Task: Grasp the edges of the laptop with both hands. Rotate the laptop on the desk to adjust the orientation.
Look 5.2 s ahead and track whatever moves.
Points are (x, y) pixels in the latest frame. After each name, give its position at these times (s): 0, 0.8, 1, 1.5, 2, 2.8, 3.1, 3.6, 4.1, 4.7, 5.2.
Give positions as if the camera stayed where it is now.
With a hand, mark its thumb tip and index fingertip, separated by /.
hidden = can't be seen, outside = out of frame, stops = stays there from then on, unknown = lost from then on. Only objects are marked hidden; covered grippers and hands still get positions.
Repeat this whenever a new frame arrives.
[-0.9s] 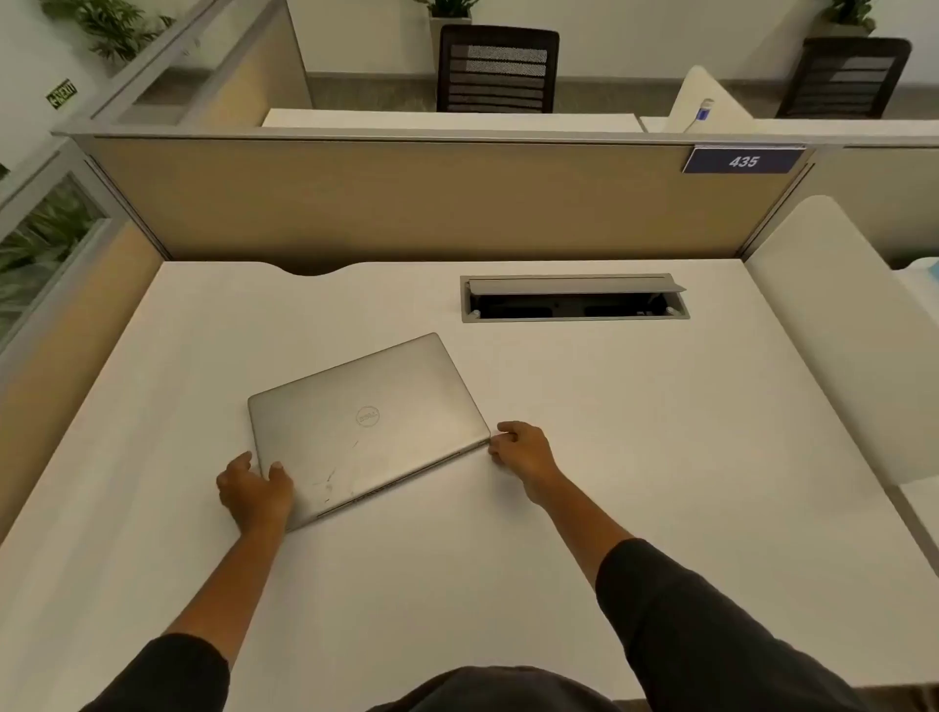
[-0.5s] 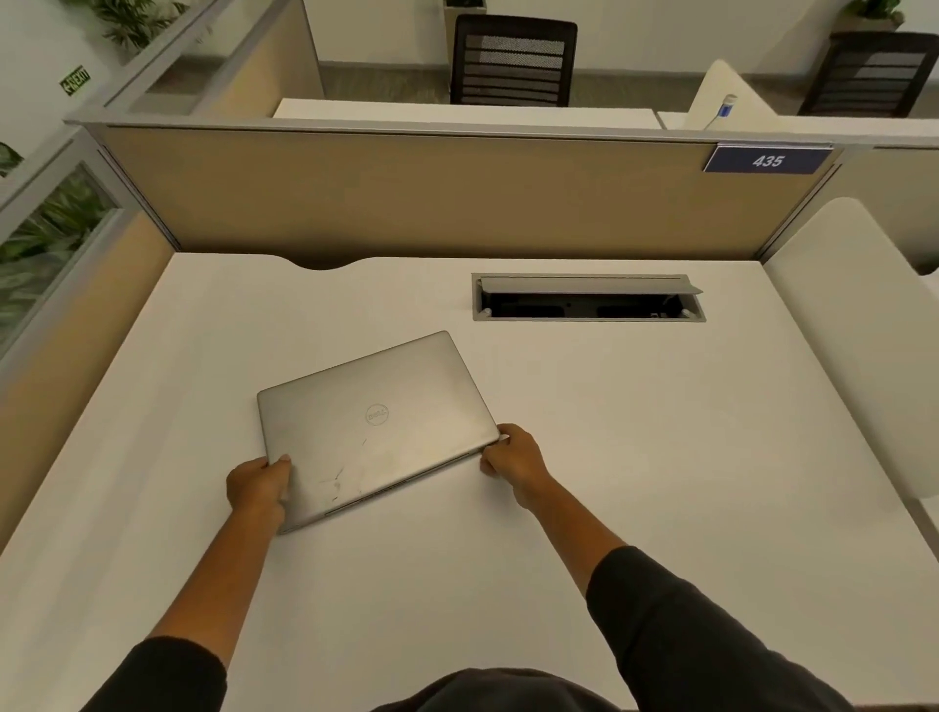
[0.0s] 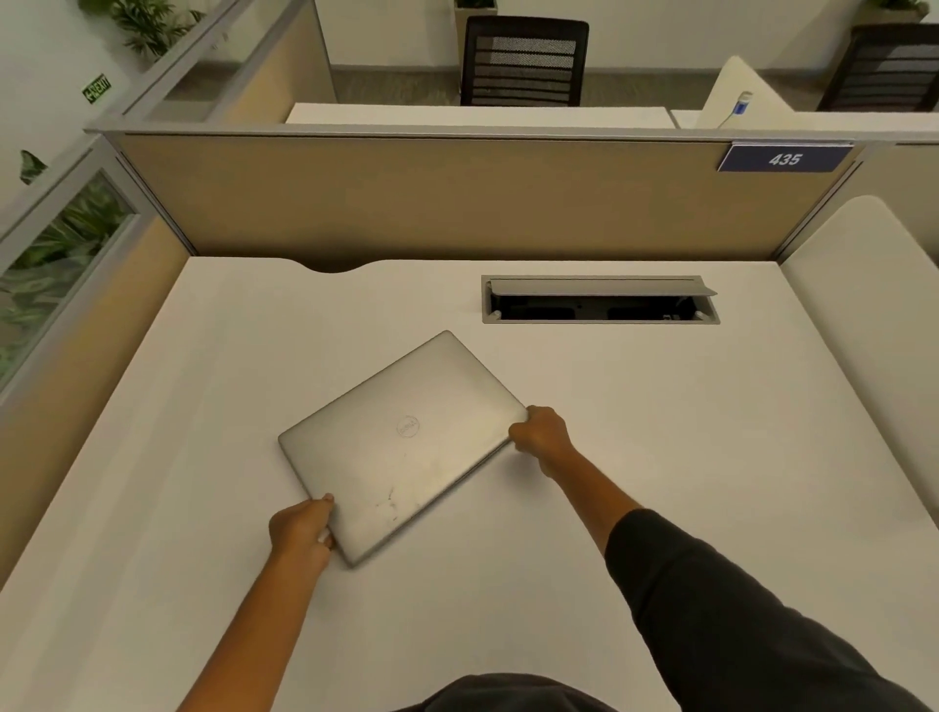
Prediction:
silver Dell laptop: (406, 430) (448, 434) (448, 435) (448, 436) (464, 437) (484, 439) (485, 439) (485, 437) (476, 432) (496, 428) (495, 430)
left hand: (340, 503)/(334, 501) (360, 479)/(339, 496) (360, 443)/(356, 451) (382, 444)/(370, 438) (426, 480)/(409, 480) (422, 446)/(418, 457) (405, 402)/(392, 412) (403, 387)/(405, 395) (375, 402)/(379, 425) (389, 453)/(376, 451) (404, 421)/(390, 422)
right hand: (522, 437)/(518, 432) (534, 430)/(537, 414) (520, 466)/(518, 449) (505, 460)/(514, 465) (526, 399)/(532, 415) (554, 438)/(554, 437) (577, 466)/(587, 474) (576, 483)/(600, 488) (571, 434)/(584, 448) (581, 390)/(591, 396) (580, 421)/(606, 416)

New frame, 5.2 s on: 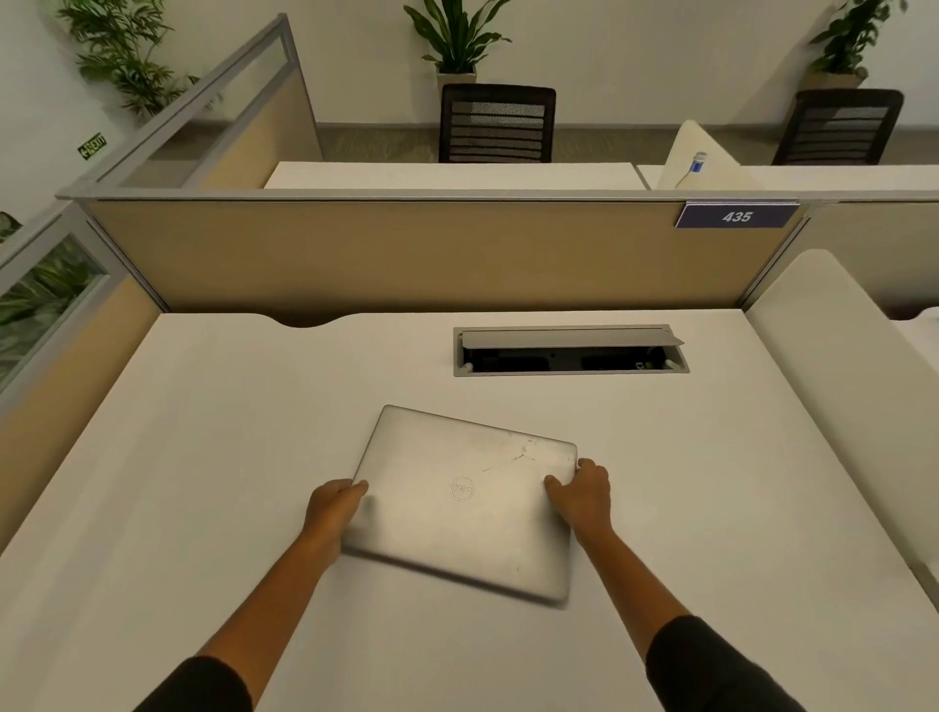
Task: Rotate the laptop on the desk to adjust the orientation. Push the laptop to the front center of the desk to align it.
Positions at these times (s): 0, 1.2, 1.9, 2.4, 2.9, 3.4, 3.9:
silver Dell laptop: (462, 492) (463, 490) (474, 471) (476, 453) stops
left hand: (367, 485)/(355, 484) (363, 440)/(369, 466) (347, 430)/(390, 460) (346, 405)/(395, 437) (346, 406)/(398, 435) stops
right hand: (549, 480)/(576, 473) (547, 491)/(556, 505) (559, 460)/(572, 468) (564, 452)/(569, 455) (566, 448)/(572, 451) (566, 449)/(572, 448) (563, 448)/(564, 441)

